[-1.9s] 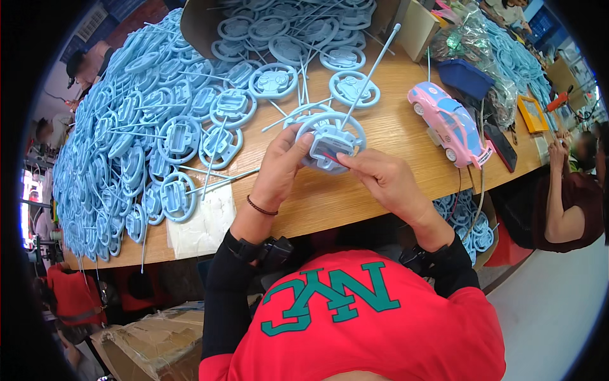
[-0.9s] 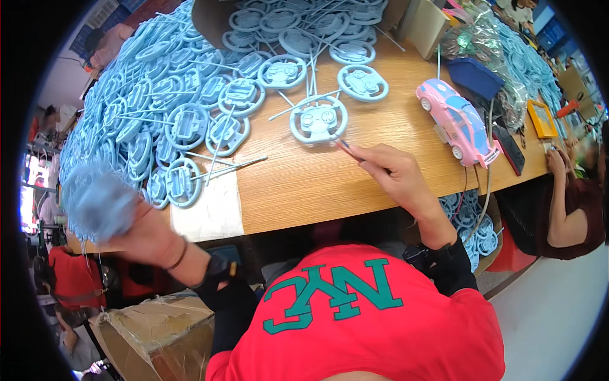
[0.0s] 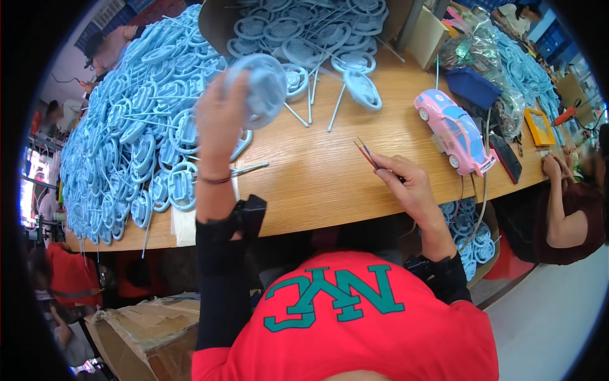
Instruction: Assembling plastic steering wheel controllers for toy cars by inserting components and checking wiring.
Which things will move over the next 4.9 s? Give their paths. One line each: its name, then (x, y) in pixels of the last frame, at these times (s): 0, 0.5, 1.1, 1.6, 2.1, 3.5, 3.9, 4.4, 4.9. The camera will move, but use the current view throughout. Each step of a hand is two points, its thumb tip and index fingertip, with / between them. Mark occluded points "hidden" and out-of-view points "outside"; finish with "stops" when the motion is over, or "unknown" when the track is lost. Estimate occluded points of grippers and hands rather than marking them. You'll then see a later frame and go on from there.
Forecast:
red and blue test wire probes: (367, 155) (334, 156) (329, 165) (331, 167) (336, 161) (354, 150) (356, 150) (351, 152) (345, 155)
blue steering wheel controller: (255, 91) (322, 140) (326, 152) (328, 153) (142, 159) hidden hidden hidden hidden
blue steering wheel controller: (362, 90) (362, 90) (362, 90) (362, 90) (362, 90) (353, 131) (354, 131) (349, 136) (345, 139)
left hand: (245, 87)/(247, 78) (295, 136)/(303, 125) (301, 141)/(311, 134) (303, 141)/(324, 139) (131, 208)/(123, 178) (336, 121)/(335, 120) (333, 128)/(337, 124) (331, 129)/(335, 126) (329, 124)/(346, 131)
right hand: (379, 173)/(372, 156) (360, 174)/(345, 156) (355, 181)/(337, 165) (357, 183)/(339, 167) (355, 179)/(342, 163) (375, 166)/(364, 152) (376, 165)/(363, 152) (375, 167)/(359, 153) (367, 171)/(354, 155)

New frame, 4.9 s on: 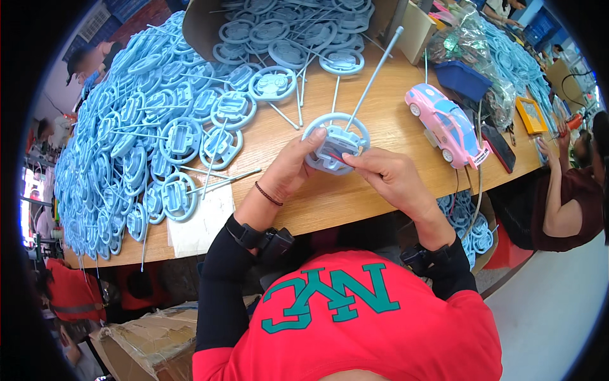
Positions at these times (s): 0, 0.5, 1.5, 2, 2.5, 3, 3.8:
red and blue test wire probes: (337, 156) (334, 150) (345, 150) (321, 154) (320, 155) (324, 155) (323, 161)
blue steering wheel controller: (336, 144) (256, 129) hidden hidden hidden hidden hidden
blue steering wheel controller: (273, 84) (273, 84) (267, 84) (294, 133) (315, 142) (320, 143) (78, 302)
left hand: (319, 126)/(337, 131) (228, 149)/(222, 133) (278, 94)/(273, 86) (269, 131)/(273, 122) (290, 140)/(297, 131) (295, 140)/(316, 135) (102, 334)/(73, 288)
right hand: (360, 171)/(347, 156) (356, 168)/(344, 153) (365, 164)/(355, 150) (345, 167)/(330, 152) (347, 166)/(330, 154) (351, 170)/(333, 156) (344, 175)/(330, 161)

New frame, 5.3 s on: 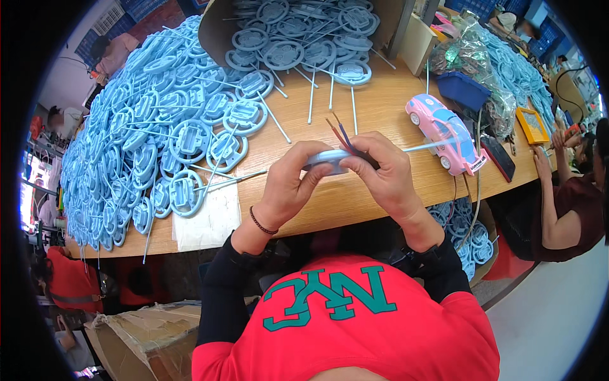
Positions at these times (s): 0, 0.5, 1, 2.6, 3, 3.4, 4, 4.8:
red and blue test wire probes: (344, 139) (330, 143) (321, 163) (335, 171) (342, 172) (353, 175) (328, 163) (315, 164)
blue steering wheel controller: (329, 160) (323, 172) (311, 153) (76, 301) hidden hidden hidden hidden
blue steering wheel controller: (254, 85) (254, 85) (254, 85) (254, 85) (254, 85) (259, 84) (296, 126) (313, 152)
left hand: (329, 167)/(328, 149) (319, 172)/(315, 157) (288, 146)/(295, 138) (93, 310)/(71, 250) (245, 87)/(238, 79) (271, 87)/(254, 66) (284, 115)/(290, 119) (288, 147)/(293, 141)
right hand: (345, 163)/(348, 144) (339, 163)/(337, 147) (352, 178)/(331, 166) (353, 183)/(340, 170) (360, 185)/(350, 172) (367, 188)/(359, 174) (350, 175)/(335, 161) (341, 177)/(324, 163)

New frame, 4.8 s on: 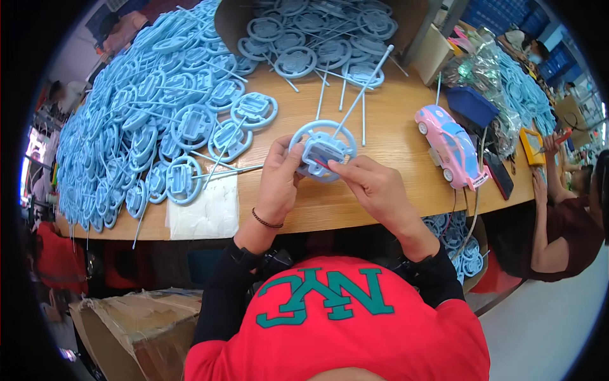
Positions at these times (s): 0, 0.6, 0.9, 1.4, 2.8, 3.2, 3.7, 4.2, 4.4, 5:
red and blue test wire probes: (324, 163) (320, 165) (318, 167) (323, 163) (355, 152) (347, 155) (344, 155) (341, 157) (342, 153) (346, 160)
blue steering wheel controller: (323, 150) (320, 151) (318, 154) (214, 133) hidden hidden hidden hidden hidden hidden
blue steering wheel controller: (295, 62) (295, 62) (295, 62) (295, 62) (355, 137) (345, 143) (345, 144) (344, 143) (343, 142) (97, 193)
left hand: (297, 143)/(302, 137) (294, 142)/(307, 141) (292, 144)/(316, 146) (191, 163)/(183, 143) (336, 122)/(338, 125) (329, 128)/(335, 129) (328, 132)/(336, 132) (326, 124)/(345, 130) (325, 123)/(341, 129) (88, 247)/(81, 198)
right hand: (348, 179)/(333, 164) (346, 182)/(329, 168) (344, 183)/(328, 169) (345, 181)/(334, 166) (374, 169)/(365, 155) (366, 169)/(356, 158) (365, 172)/(353, 158) (362, 174)/(350, 159) (361, 171)/(352, 156) (364, 179)/(355, 163)

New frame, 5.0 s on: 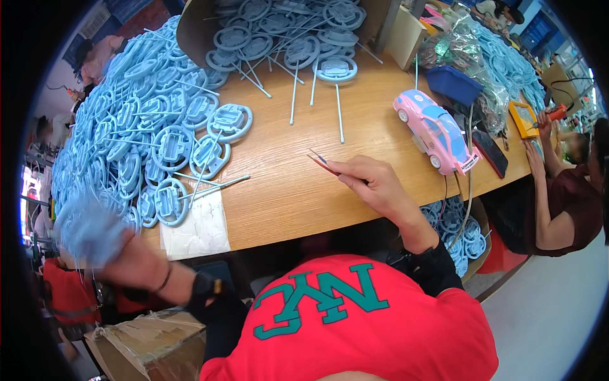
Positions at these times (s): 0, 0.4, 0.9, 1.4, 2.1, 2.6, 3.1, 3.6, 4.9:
red and blue test wire probes: (322, 161) (340, 166) (346, 169) (346, 168) (342, 166) (325, 161) (372, 144) (328, 162) (317, 162)
blue steering wheel controller: (335, 69) (335, 69) (335, 69) (335, 69) (318, 140) (321, 155) (321, 158) (291, 143) (314, 149)
left hand: (91, 281)/(77, 238) (230, 105)/(232, 79) (312, 78)/(313, 74) (315, 80)/(317, 74) (310, 122)/(306, 120) (308, 135)/(310, 137) (318, 133)/(312, 139) (276, 129)/(276, 128) (292, 136)/(313, 137)
right hand: (343, 178)/(331, 163) (354, 185)/(346, 169) (357, 183)/(350, 169) (357, 182)/(350, 167) (355, 180)/(345, 165) (345, 174)/(334, 163) (380, 157)/(372, 139) (346, 175)/(335, 163) (341, 177)/(325, 164)

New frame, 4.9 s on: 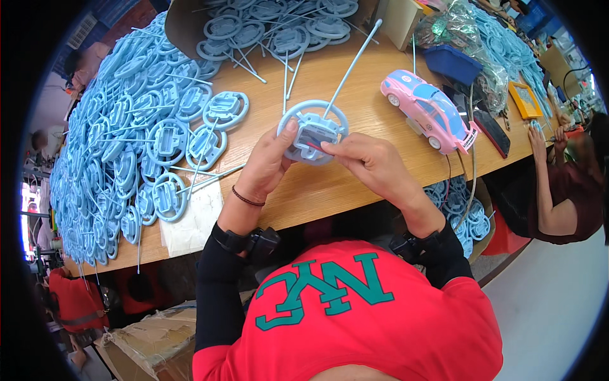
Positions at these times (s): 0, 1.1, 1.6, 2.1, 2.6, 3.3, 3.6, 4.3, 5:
red and blue test wire probes: (317, 145) (347, 156) (350, 153) (360, 144) (345, 144) (330, 149) (318, 148) (317, 142) (314, 145)
blue steering wheel controller: hidden (332, 28) (311, 50) (323, 117) (313, 156) (310, 134) (316, 138) (313, 133) (311, 133)
left hand: (289, 119)/(310, 120) (321, 52)/(308, 22) (302, 68)/(297, 44) (296, 110)/(317, 91) (308, 143)/(321, 121) (294, 117)/(303, 109) (301, 122)/(309, 113) (299, 115)/(319, 124) (292, 115)/(307, 117)
right hand: (342, 160)/(326, 146) (363, 171)/(352, 158) (364, 168)/(352, 151) (368, 160)/(359, 140) (354, 160)/(346, 149) (350, 161)/(334, 142) (343, 158)/(328, 149) (339, 156)/(326, 143) (334, 157)/(321, 144)

